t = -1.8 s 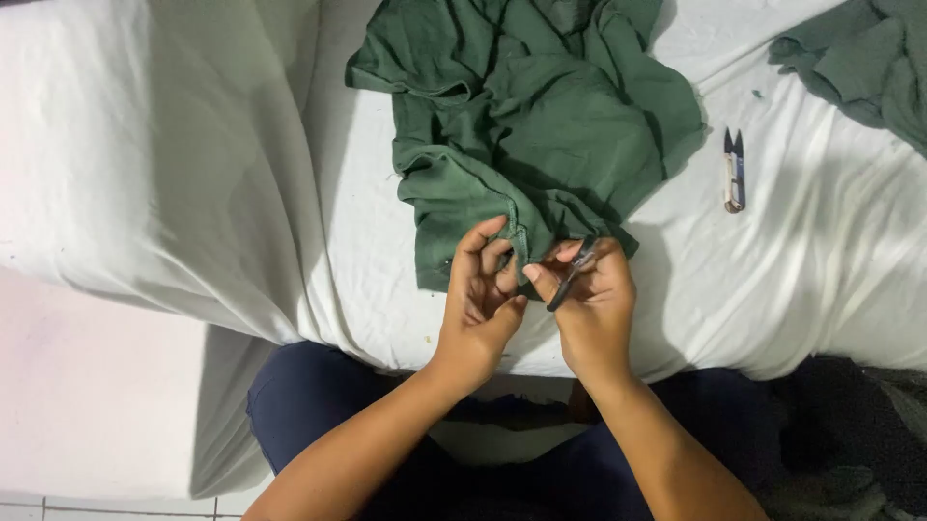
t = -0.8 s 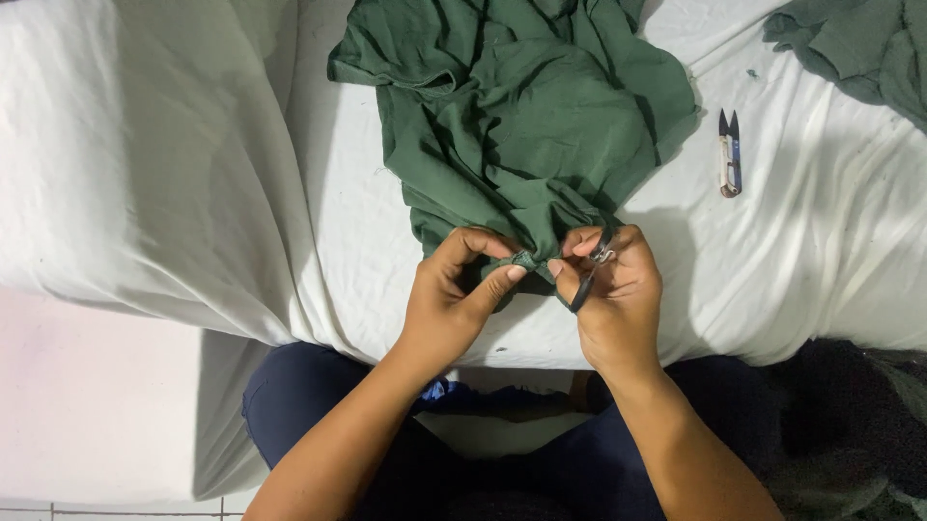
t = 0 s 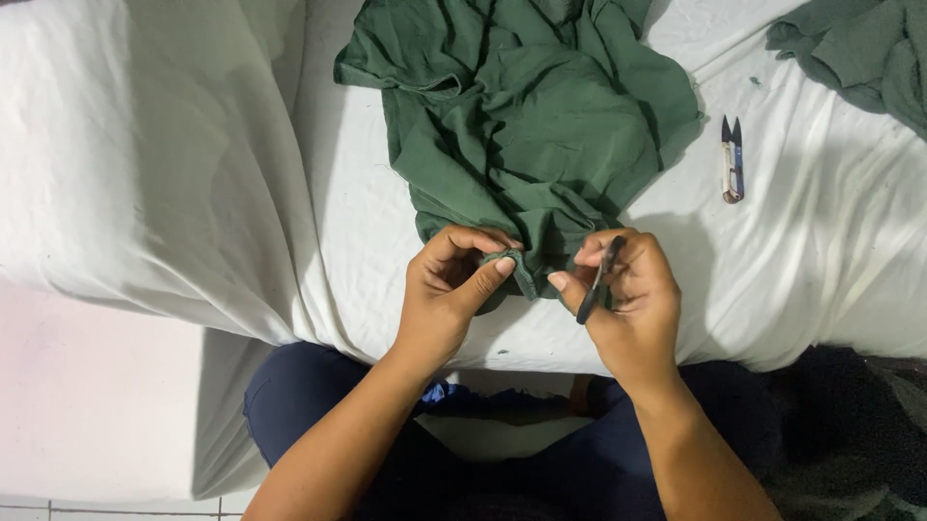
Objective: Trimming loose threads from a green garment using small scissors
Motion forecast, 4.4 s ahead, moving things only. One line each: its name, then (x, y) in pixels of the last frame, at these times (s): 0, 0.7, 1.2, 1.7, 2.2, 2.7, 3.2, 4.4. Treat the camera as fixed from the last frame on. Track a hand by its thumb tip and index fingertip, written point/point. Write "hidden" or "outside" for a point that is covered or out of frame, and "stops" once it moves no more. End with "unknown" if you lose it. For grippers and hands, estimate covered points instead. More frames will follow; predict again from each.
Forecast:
black-handled scissors: (603, 269) (623, 260) (618, 264) (591, 272) (599, 262) (530, 277) (536, 274) (537, 269)
left hand: (515, 262)/(504, 252) (530, 275)/(520, 258) (536, 278)/(533, 260) (542, 280)/(536, 262) (518, 261)/(514, 248) (485, 235)/(481, 222) stops
right hand: (557, 269)/(592, 265) (572, 254)/(605, 254) (568, 258)/(602, 257) (550, 267)/(576, 264) (551, 282)/(571, 275) (520, 308)/(553, 311) (526, 302)/(568, 301) (528, 295)/(574, 298)

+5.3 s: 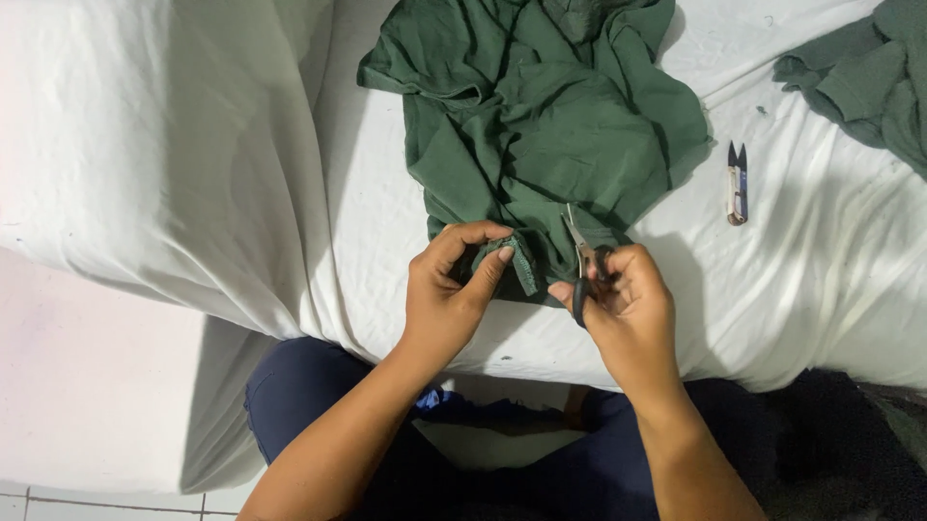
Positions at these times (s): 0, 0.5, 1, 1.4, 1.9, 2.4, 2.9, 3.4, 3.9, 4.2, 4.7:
black-handled scissors: (585, 255) (584, 266) (611, 273) (559, 266) (542, 279) (539, 279) (554, 268) (550, 267) (549, 268) (550, 276) (564, 277)
left hand: (508, 250)/(505, 236) (542, 278)/(537, 261) (524, 263)/(528, 249) (508, 252)/(509, 242) (497, 246)/(497, 239) (501, 247)/(496, 236) (502, 246)/(496, 237) (528, 270)/(524, 255) (532, 278)/(536, 265) (516, 270)/(526, 262) (526, 272)/(537, 265)
right hand: (551, 283)/(591, 281) (552, 258)/(586, 260) (566, 267)/(594, 269) (536, 295)/(575, 287) (528, 310)/(565, 302) (524, 306)/(564, 307) (533, 295)/(571, 304) (535, 270)/(578, 260) (556, 272)/(581, 263) (548, 281)/(578, 269) (555, 277)/(593, 270)

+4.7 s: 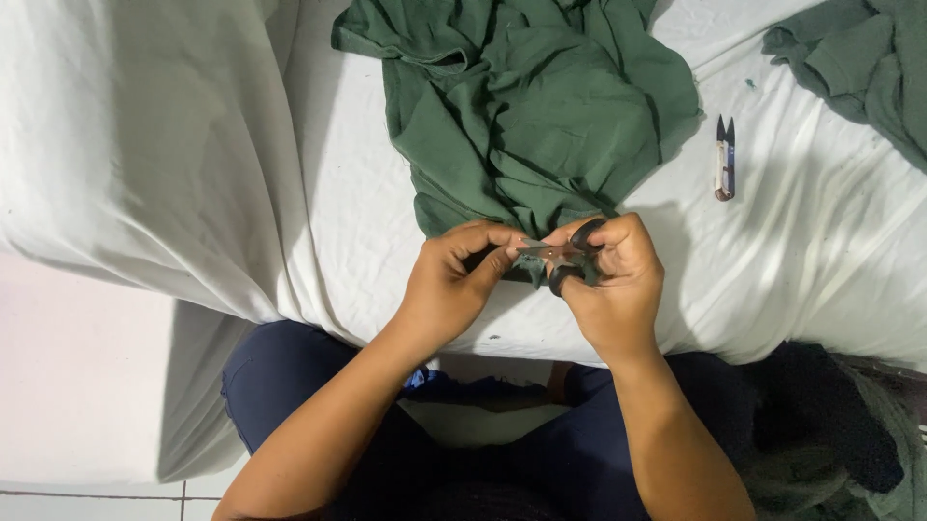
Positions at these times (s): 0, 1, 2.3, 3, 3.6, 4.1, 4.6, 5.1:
green garment: (519, 127) (520, 130) (522, 127) (533, 128) (534, 126) (534, 126) stops
black-handled scissors: (558, 253) (517, 297) (518, 296) (587, 247) (636, 239) (604, 247) (605, 252) (592, 271)
left hand: (519, 248)/(530, 241) (490, 227)/(493, 238) (500, 234)/(503, 244) (540, 281)/(534, 323) (541, 259)/(552, 230) (498, 221)/(497, 222) (560, 275)/(562, 238) (556, 274)/(544, 257)
right hand: (548, 254)/(587, 246) (517, 327)/(521, 364) (525, 316)/(521, 360) (543, 262)/(569, 264) (580, 256)/(608, 257) (553, 265)/(582, 261) (554, 259)/(585, 260) (545, 268)/(573, 271)

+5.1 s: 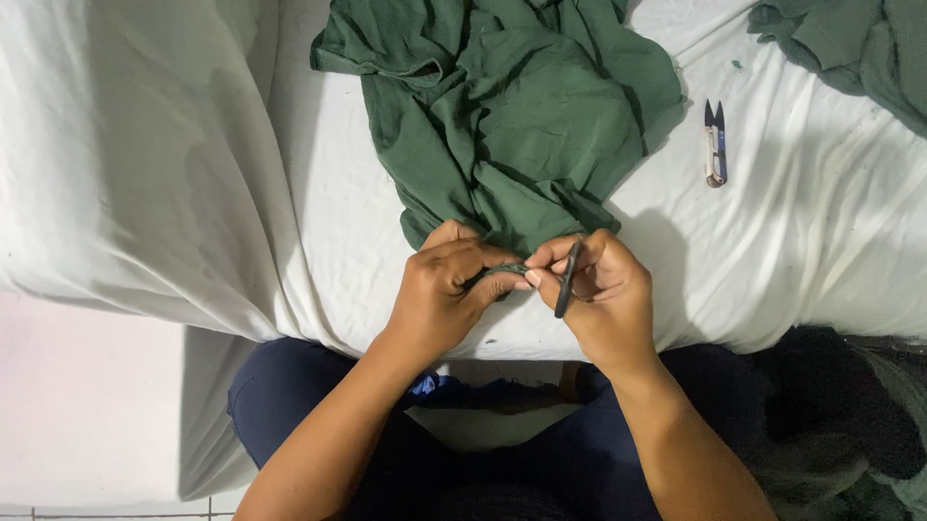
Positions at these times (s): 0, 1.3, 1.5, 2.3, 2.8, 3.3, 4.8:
black-handled scissors: (571, 271) (550, 276) stops
left hand: (531, 276)/(518, 260) (514, 271)/(505, 261) (516, 272)/(504, 266) (514, 272)/(505, 263) (511, 272)/(500, 257) (505, 270)/(497, 256) (496, 263)/(491, 247)
right hand: (524, 271)/(551, 272) (578, 304)/(607, 276) (575, 305)/(606, 278) (585, 290)/(610, 286) (576, 297)/(604, 287) (564, 313)/(597, 282) (575, 304)/(598, 273)

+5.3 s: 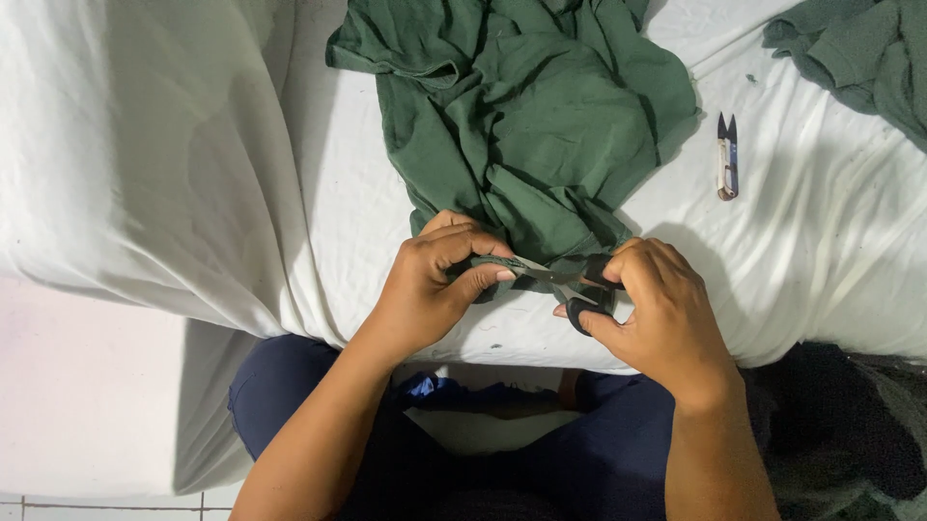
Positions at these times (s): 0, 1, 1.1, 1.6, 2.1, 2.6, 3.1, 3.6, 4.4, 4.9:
black-handled scissors: (559, 279) (575, 272) (571, 280) (562, 290) (600, 271) (538, 276) (534, 267) (535, 265) (572, 274) (589, 258)
left hand: (510, 269)/(510, 255) (511, 269)/(512, 254) (509, 268)/(509, 253) (505, 263)/(508, 252) (505, 262)/(504, 249) (504, 258)/(505, 243) (501, 246)/(505, 238) (499, 244)/(502, 237) (535, 285)/(526, 262) (514, 281)/(527, 272)
right hand: (576, 300)/(606, 282) (565, 309)/(608, 286) (561, 318)/(601, 294) (568, 321)/(603, 302) (579, 295)/(625, 294) (540, 301)/(581, 282) (542, 287)/(576, 273) (536, 274)/(581, 274) (535, 278)/(586, 282) (545, 275)/(581, 276)

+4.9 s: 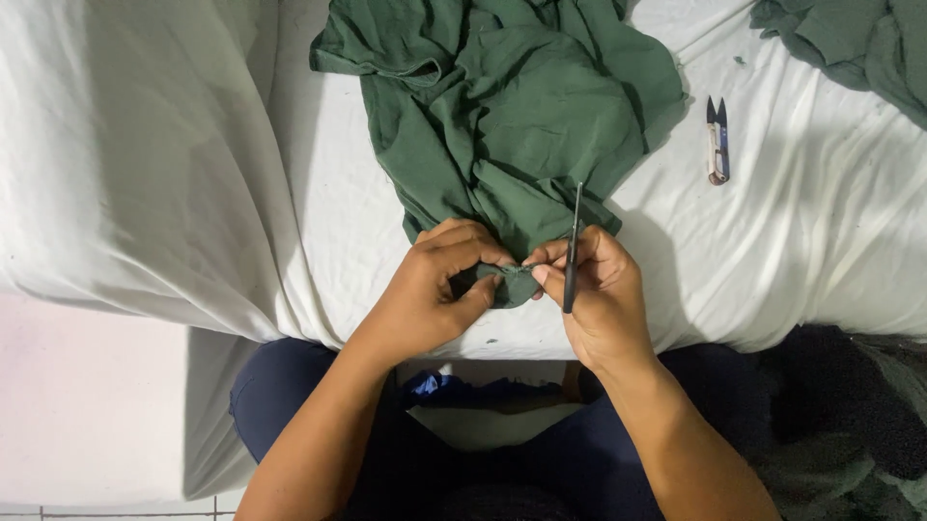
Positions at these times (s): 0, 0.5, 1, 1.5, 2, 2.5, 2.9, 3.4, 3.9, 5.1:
black-handled scissors: (574, 249) (565, 243) (532, 261) (526, 259) (535, 260) (526, 263) (526, 262) (571, 262) (582, 240) (573, 257)
left hand: (497, 275)/(509, 266) (509, 271)/(509, 268) (474, 248)/(471, 255) (475, 250)/(472, 256) (473, 250)/(474, 252) (469, 247)/(468, 252) (471, 250)/(469, 252) (482, 255)/(479, 252) (525, 264)/(506, 247) (527, 269)/(514, 244)
right hand: (531, 268)/(567, 268) (521, 266)/(552, 265) (545, 285)/(573, 264) (532, 277)/(572, 271) (538, 270)/(576, 271) (530, 284)/(573, 268) (529, 276)/(570, 272) (542, 267)/(590, 269) (541, 255)/(577, 266) (532, 266)/(556, 262)

